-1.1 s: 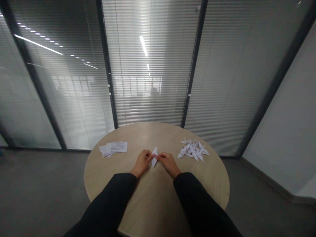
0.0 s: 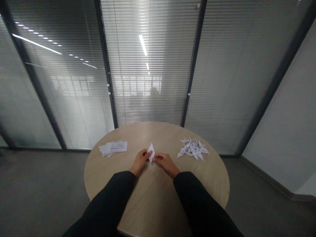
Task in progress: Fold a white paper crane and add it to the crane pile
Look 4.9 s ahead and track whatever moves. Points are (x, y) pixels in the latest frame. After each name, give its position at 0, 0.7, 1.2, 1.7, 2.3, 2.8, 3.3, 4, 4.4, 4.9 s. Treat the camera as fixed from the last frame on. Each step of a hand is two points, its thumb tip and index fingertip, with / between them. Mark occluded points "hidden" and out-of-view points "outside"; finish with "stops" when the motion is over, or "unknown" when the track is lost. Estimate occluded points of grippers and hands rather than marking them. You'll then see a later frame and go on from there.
left hand: (153, 152)/(151, 156) (152, 151)/(151, 156) (153, 153)/(155, 153) (155, 152)/(156, 152) (149, 148)/(150, 151) (148, 147)/(149, 151) (153, 153)/(149, 149) (152, 152)/(148, 149) (152, 152)/(147, 145) (150, 150)/(145, 145)

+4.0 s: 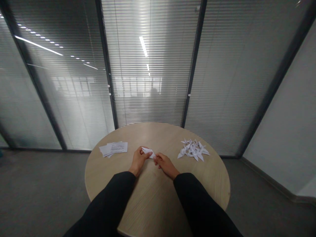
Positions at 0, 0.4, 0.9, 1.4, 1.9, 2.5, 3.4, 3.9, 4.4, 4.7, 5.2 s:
partly folded white paper crane: (150, 153) (149, 153) (148, 154) (148, 154) (148, 154) (147, 154) (150, 150) (152, 151) (152, 151) (153, 153) (156, 155)
left hand: (153, 153)/(148, 150) (153, 152)/(147, 146) (151, 150)/(146, 146) (150, 150)/(146, 145) (152, 151)/(141, 141) (152, 150)/(143, 142) (153, 151)/(146, 146) (155, 153)/(151, 152) (153, 150)/(159, 154) (156, 153)/(158, 158) (161, 160)/(161, 165)
right hand: (154, 157)/(154, 159) (154, 157)/(154, 164) (153, 161)/(152, 158) (155, 158)/(152, 162) (153, 158)/(153, 162) (153, 160)/(153, 164) (155, 157)/(156, 162) (155, 156)/(155, 159) (153, 157)/(153, 161) (156, 154)/(158, 149) (155, 157)/(155, 157)

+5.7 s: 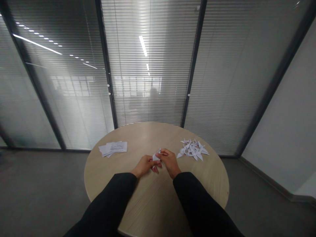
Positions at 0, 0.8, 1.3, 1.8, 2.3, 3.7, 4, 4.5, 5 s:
partly folded white paper crane: (156, 157) (158, 157) (157, 158) (157, 158) (157, 157) (154, 151) stops
left hand: (161, 161)/(161, 166) (161, 160)/(161, 163) (159, 157)/(159, 164) (158, 156)/(158, 162) (159, 157)/(158, 163) (154, 152)/(154, 150) (152, 152)/(152, 151) (152, 151)/(152, 153) (152, 152)/(152, 153)

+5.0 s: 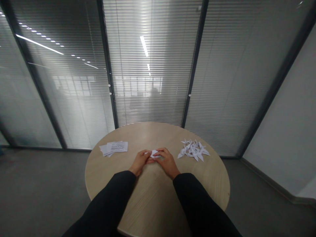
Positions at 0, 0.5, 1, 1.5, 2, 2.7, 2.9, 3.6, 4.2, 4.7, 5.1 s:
right hand: (154, 157)/(153, 155) (155, 156)/(154, 155) (156, 154)/(156, 154) (154, 157)/(154, 155) (155, 154)/(155, 155) (156, 154)/(159, 154) (156, 154)/(158, 153) (156, 154)/(158, 152) (156, 154)/(161, 151) (157, 154)/(165, 141) (159, 152)/(157, 148)

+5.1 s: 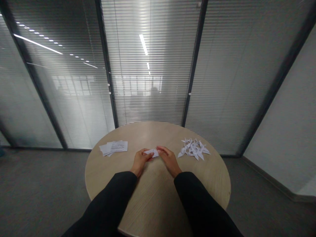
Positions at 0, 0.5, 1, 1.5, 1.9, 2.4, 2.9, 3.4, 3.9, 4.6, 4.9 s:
right hand: (159, 151)/(157, 147) (158, 152)/(155, 152) (158, 152)/(154, 150) (158, 152)/(155, 152) (158, 152)/(156, 153) (158, 153)/(156, 153) (157, 153)/(154, 153) (156, 155)/(150, 153) (157, 151)/(156, 154) stops

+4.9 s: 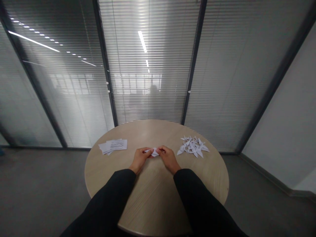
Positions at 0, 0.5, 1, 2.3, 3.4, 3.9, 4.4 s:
left hand: (155, 150)/(155, 150) (155, 150)/(155, 151) (149, 145)/(154, 150) (155, 151)/(154, 152) (152, 149)/(154, 151) stops

